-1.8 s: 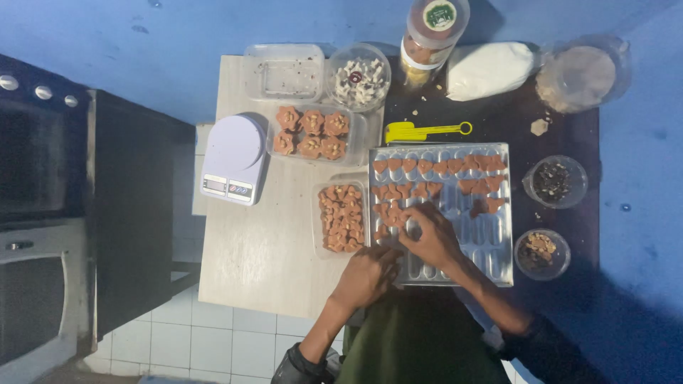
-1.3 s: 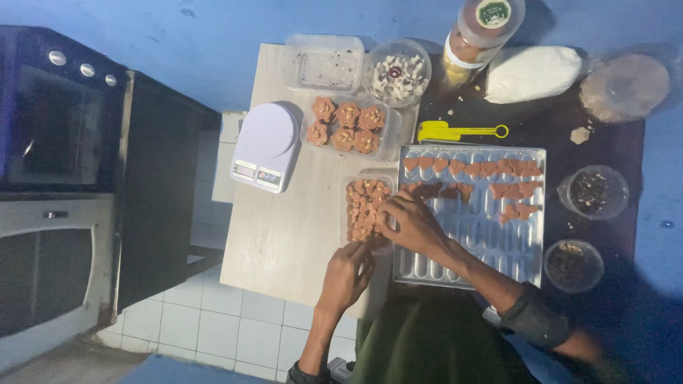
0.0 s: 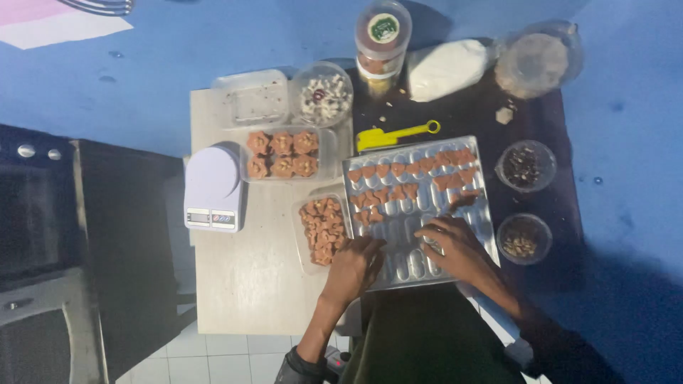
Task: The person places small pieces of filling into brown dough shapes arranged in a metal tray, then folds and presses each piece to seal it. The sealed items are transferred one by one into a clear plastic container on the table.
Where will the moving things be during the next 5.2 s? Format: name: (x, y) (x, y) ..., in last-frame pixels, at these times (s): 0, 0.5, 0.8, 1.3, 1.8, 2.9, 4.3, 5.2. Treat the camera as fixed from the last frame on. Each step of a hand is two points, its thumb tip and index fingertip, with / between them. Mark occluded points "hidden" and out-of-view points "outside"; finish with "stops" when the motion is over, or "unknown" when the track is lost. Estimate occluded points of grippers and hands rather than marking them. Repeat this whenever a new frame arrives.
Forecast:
small nut filling piece: hidden hidden hidden hidden (489, 226) (364, 241) (356, 245) (357, 245)
left hand: (380, 256)/(383, 243) (465, 244)/(469, 233) (481, 243)/(486, 233) (467, 242)/(470, 230) (443, 253)/(447, 240) (362, 306)/(365, 279) (358, 309)/(359, 281) (359, 308)/(359, 280)
right hand: (422, 248)/(417, 235) (532, 243)/(531, 229) (506, 244)/(508, 232) (500, 242)/(503, 233) (489, 231)/(486, 223) (368, 243)/(366, 237) (358, 245)/(360, 240) (358, 252)/(354, 241)

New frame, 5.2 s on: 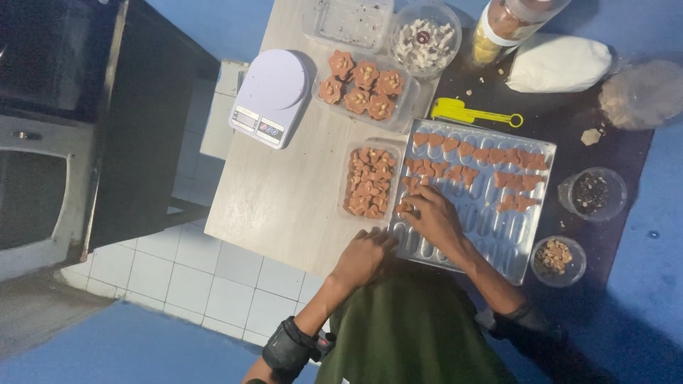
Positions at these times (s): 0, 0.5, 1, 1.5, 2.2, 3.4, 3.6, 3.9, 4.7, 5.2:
brown butterfly-shaped dough piece: (403, 208) (403, 208) (405, 212) (409, 212) (353, 201) (352, 203) (351, 203) (352, 206) (354, 208) hidden
left hand: (383, 269)/(395, 242) (387, 264)/(396, 240) (390, 262)/(397, 239) (389, 254)/(390, 240) (373, 257)/(375, 230) (368, 260)/(374, 234) (370, 255)/(372, 238) (368, 256)/(373, 237) (370, 257)/(375, 238) (392, 258)/(394, 241)
right hand: (403, 214)/(404, 202) (404, 216)/(405, 199) (405, 217)/(407, 201) (408, 220)/(413, 211) (353, 204)/(353, 198) (354, 202)/(347, 192) (350, 206)/(346, 200) (352, 209)/(347, 206) (351, 211)/(349, 210) (400, 217)/(392, 203)

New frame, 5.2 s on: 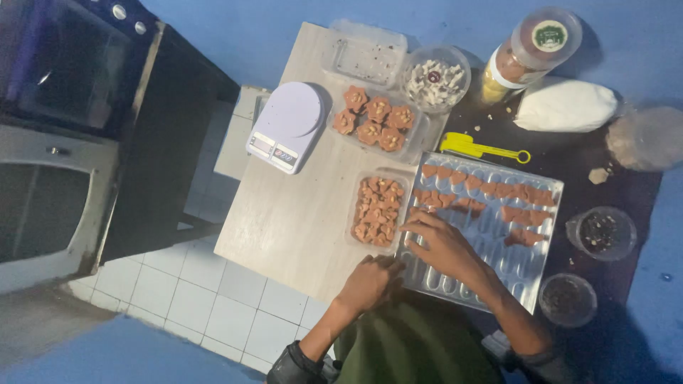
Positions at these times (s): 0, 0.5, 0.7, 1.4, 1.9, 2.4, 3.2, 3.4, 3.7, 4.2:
brown butterfly-shaped dough piece: (531, 238) (531, 238) (531, 238) hidden hidden hidden (538, 239) (540, 239) (529, 255) (507, 257)
left hand: (399, 284)/(402, 267) (446, 283)/(451, 268) (467, 285)/(479, 260) (473, 283)/(480, 261) (470, 288)/(478, 257) (470, 286)/(476, 261) stops
right hand: (409, 244)/(401, 230) (495, 276)/(495, 255) (518, 276)/(519, 257) (537, 271)/(539, 240) (523, 273)/(550, 235) (523, 274)/(550, 237) (536, 271)/(550, 237) (538, 263)/(546, 237) (535, 274)/(539, 254) (509, 270)/(514, 254)

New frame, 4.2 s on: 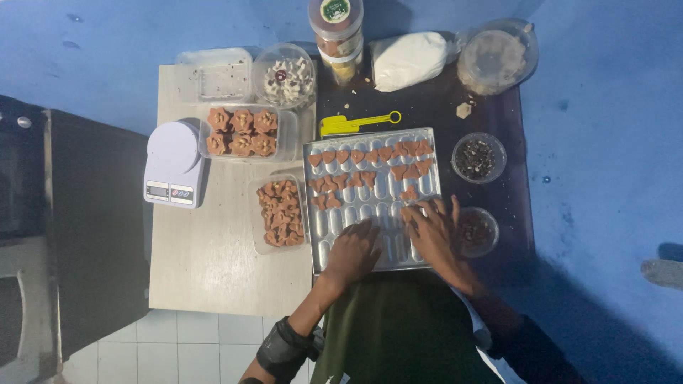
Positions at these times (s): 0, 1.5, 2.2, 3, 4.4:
left hand: (380, 250)/(377, 227) (392, 244)/(399, 218) (391, 249)/(400, 216) (388, 250)/(387, 228) (387, 241)/(387, 220)
right hand: (407, 225)/(405, 210) (467, 231)/(469, 216) (456, 227)/(457, 218) (457, 228)/(458, 219) (449, 240)/(452, 223)

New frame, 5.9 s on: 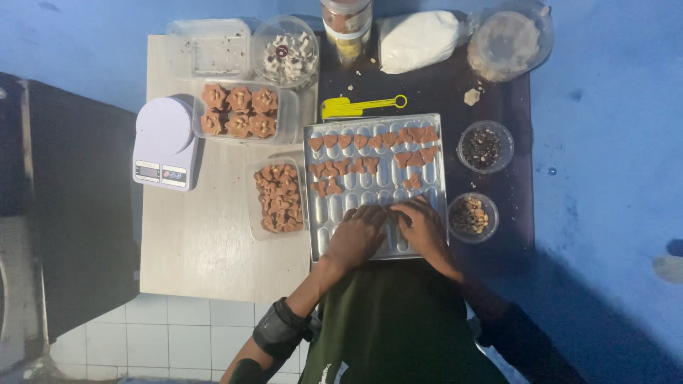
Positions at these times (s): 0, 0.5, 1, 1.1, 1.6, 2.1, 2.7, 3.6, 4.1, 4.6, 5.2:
brown butterfly-shaped dough piece: (391, 212) (391, 212) (389, 211) (390, 211) (391, 210) (392, 210) (394, 210) (392, 210) (386, 200) (383, 205) (373, 202)
left hand: (384, 236)/(384, 213) (383, 233)/(384, 214) (383, 235)/(383, 213) (385, 233)/(383, 211) (383, 235)/(385, 213) (382, 236)/(390, 212) (383, 239)/(391, 210) (383, 235)/(391, 210) (368, 233)/(365, 203) (369, 231)/(373, 197) (362, 234)/(362, 195)
right hand: (398, 216)/(392, 207) (401, 215)/(396, 205) (400, 216)/(396, 206) (399, 217)/(395, 206) (403, 215)/(398, 201) (401, 214)/(397, 204) (399, 213)/(399, 208) (399, 215)/(396, 206) (392, 208)/(392, 198) (388, 213)/(386, 202) (381, 212)/(375, 197)

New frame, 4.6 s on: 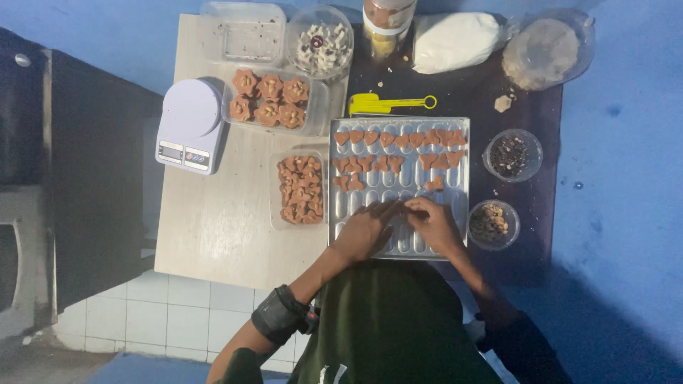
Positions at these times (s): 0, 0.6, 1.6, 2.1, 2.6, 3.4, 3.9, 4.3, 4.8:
brown butterfly-shaped dough piece: (407, 207) (398, 204) (307, 186) (281, 182) (278, 180) hidden hidden hidden hidden
left hand: (391, 232)/(398, 198) (385, 236)/(389, 196) (269, 233)/(267, 208) (269, 230)/(263, 204) (265, 228)/(260, 201) (299, 219)/(298, 195) (384, 218)/(393, 199) (409, 223)/(422, 204) (407, 227)/(412, 209)
right hand: (409, 215)/(408, 203) (402, 213)/(398, 198) (310, 189)/(308, 178) (285, 182)/(280, 173) (282, 177)/(273, 166) (328, 208)/(324, 192) (449, 212)/(448, 198) (486, 229)/(486, 216) (480, 222)/(483, 209)

